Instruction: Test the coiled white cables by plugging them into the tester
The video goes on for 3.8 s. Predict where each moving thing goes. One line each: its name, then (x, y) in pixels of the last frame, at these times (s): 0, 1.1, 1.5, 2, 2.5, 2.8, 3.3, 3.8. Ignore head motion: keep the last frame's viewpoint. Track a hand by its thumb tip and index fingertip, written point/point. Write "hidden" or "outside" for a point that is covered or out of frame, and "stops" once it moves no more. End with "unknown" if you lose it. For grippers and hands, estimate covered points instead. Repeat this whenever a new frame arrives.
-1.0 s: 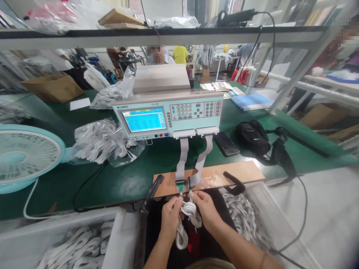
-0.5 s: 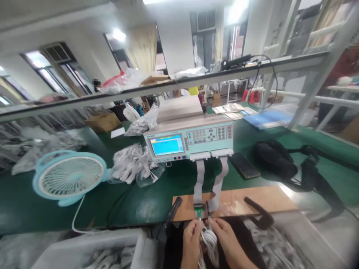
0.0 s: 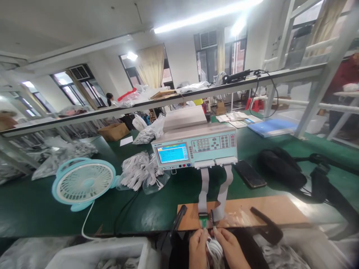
coiled white cable: hidden outside outside outside (218, 258) (217, 256) (221, 258) (216, 255)
left hand: (208, 228)/(209, 242) outside outside outside (214, 246)/(214, 247) (214, 246)/(215, 247) (214, 246)/(216, 259) (208, 237)/(213, 238)
right hand: (214, 229)/(213, 238) outside/(230, 264) outside outside (218, 241)/(220, 248) (217, 238)/(219, 244) (217, 238)/(220, 245) (214, 230)/(220, 243)

